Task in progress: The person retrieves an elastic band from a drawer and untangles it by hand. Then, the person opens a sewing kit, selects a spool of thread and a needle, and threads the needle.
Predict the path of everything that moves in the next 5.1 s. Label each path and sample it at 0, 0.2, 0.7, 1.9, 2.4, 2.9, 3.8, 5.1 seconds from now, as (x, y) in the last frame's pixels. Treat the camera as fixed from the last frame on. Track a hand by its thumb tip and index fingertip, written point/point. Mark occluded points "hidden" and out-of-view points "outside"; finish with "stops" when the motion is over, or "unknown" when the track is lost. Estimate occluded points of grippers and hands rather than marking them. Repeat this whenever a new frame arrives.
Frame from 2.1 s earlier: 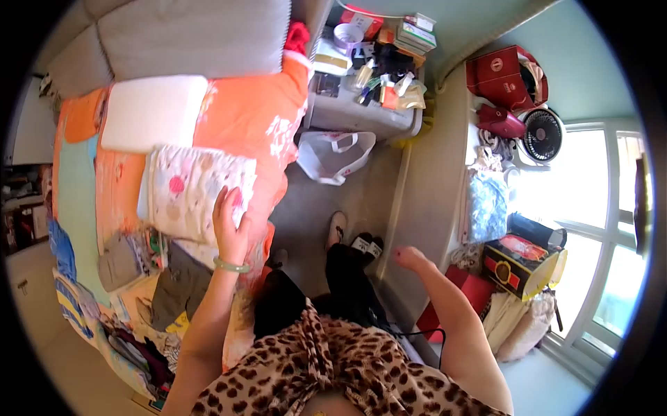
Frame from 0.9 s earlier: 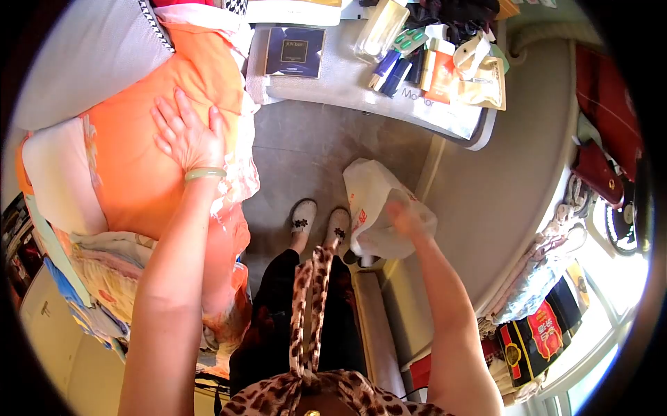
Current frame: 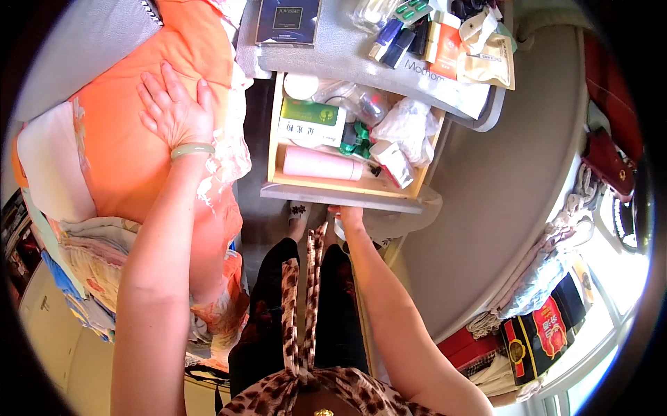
upper gray-fronted wooden drawer: (352, 140) (354, 140) (348, 116) hidden hidden hidden hidden hidden
lower gray-fronted wooden drawer: hidden hidden hidden (346, 109) (344, 125) stops
bundle of white elastic band: hidden hidden hidden hidden (372, 95) (356, 92) (393, 239) (159, 213)
right hand: (342, 189)/(337, 192) (341, 189)/(337, 192) (349, 148)/(341, 152) (343, 115)/(338, 120) (337, 186)/(335, 190) (376, 113)/(391, 91) (394, 237)/(390, 229) (377, 213)/(371, 205)

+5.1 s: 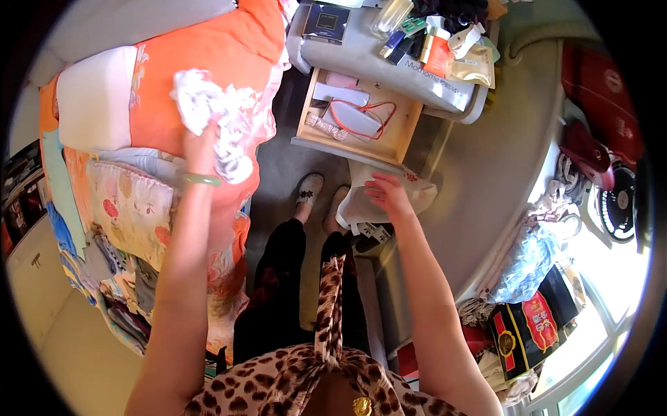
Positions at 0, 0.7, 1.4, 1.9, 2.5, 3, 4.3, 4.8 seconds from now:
lower gray-fronted wooden drawer: (356, 120) (359, 107) (368, 93) stops
bundle of white elastic band: (217, 123) (213, 98) (199, 105) (217, 311) outside (153, 369) (167, 393) outside
left hand: (219, 118)/(219, 111) (216, 99)/(214, 92) (218, 93)/(216, 83) (240, 232)/(250, 218) (216, 361)/(216, 350) (163, 317)/(164, 309) (179, 362)/(184, 354) (199, 392)/(205, 405)
right hand: (377, 179)/(373, 175) (370, 117)/(367, 123) (301, 353)/(303, 333) (288, 350)/(288, 345) (256, 393)/(252, 391) (195, 358)/(191, 355) (185, 369)/(189, 366) (208, 395)/(210, 399)

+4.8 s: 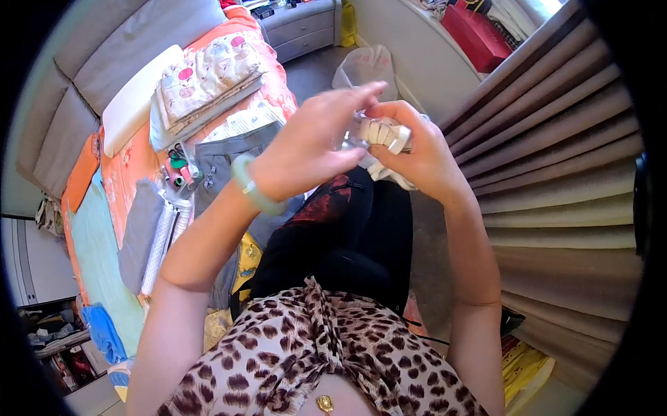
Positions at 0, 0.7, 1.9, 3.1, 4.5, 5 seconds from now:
bundle of white elastic band: (382, 144) (350, 159) (329, 197) (334, 189) (337, 202) (340, 208)
left hand: (351, 145)/(369, 88) (311, 129)/(321, 104) (327, 231)/(336, 209) (331, 212)/(335, 192) (348, 203)/(353, 190) (337, 199)/(343, 184)
right hand: (379, 149)/(378, 115) (401, 170)/(405, 161) (354, 216)/(358, 197) (380, 198)/(378, 192) (363, 186)/(367, 182) (387, 206)/(387, 209)

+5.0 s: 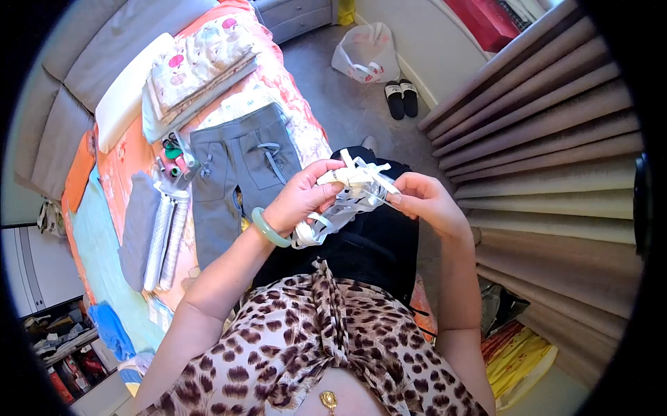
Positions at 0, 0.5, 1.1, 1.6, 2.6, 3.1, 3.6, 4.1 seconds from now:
bundle of white elastic band: (344, 196) (334, 189) (365, 201) (332, 192) (357, 194) (368, 205) (342, 187) (331, 180)
left hand: (341, 186)/(347, 169) (331, 185)/(338, 169) (350, 227)/(361, 210) (333, 169)/(350, 180) (345, 226)/(348, 212) (358, 227)/(361, 214) (347, 154)/(361, 166) (336, 145)/(351, 146)
right hand: (396, 193)/(395, 196) (425, 177)/(413, 185) (315, 132)/(315, 141) (393, 130)/(383, 130) (438, 86)/(418, 69) (314, 147)/(301, 143) (397, 148)/(385, 148) (373, 182)/(368, 183)

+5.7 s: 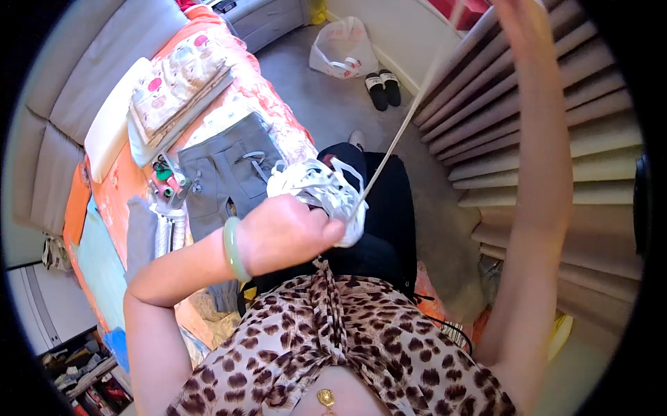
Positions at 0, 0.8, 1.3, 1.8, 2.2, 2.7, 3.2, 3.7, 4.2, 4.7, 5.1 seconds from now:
bundle of white elastic band: (323, 196) (304, 186) (305, 183) (278, 161) (263, 155) (259, 162) (283, 180) (317, 200) (276, 191) (274, 191) (281, 199)
left hand: (319, 234)/(322, 229) (315, 150)/(330, 169) (309, 142)/(329, 152) (252, 115)/(281, 116) (233, 115)/(257, 112) (261, 135)/(269, 128) (279, 209)/(275, 196) (297, 234)/(310, 226) (294, 165)/(297, 169) (284, 152)/(288, 156) (288, 160)/(288, 168)
right hand: outside (350, 58)/(337, 64) (322, 177)/(317, 169) (465, 180)/(453, 192) (472, 198)/(465, 205) (500, 201)/(495, 209) (589, 100)/(578, 80) outside (333, 90)/(327, 90) (298, 162)/(303, 153) (319, 171)/(314, 149)

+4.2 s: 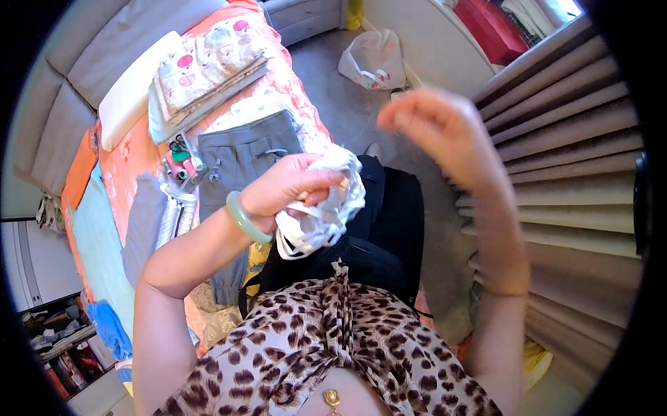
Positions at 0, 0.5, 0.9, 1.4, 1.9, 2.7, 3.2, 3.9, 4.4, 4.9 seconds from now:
bundle of white elastic band: (321, 203) (317, 201) (318, 208) (259, 158) (291, 168) (318, 218) (314, 219) (306, 215) (317, 206) (341, 217)
left hand: (341, 180)/(342, 183) (337, 166)/(338, 169) (335, 172)/(332, 180) (264, 129)/(260, 132) (297, 169)/(288, 156) (315, 186)/(339, 206) (306, 198)/(318, 190) (312, 210)/(308, 176) (315, 209)/(330, 180) (320, 204)/(315, 186)
right hand: (399, 117)/(391, 114) (345, 177)/(350, 168) (363, 189)/(360, 166) (458, 233)/(450, 234) (554, 225)/(547, 207) (352, 205)/(349, 211) (321, 212)/(312, 199) (379, 242)/(384, 241) (607, 178)/(600, 154) (375, 22)/(370, 13)

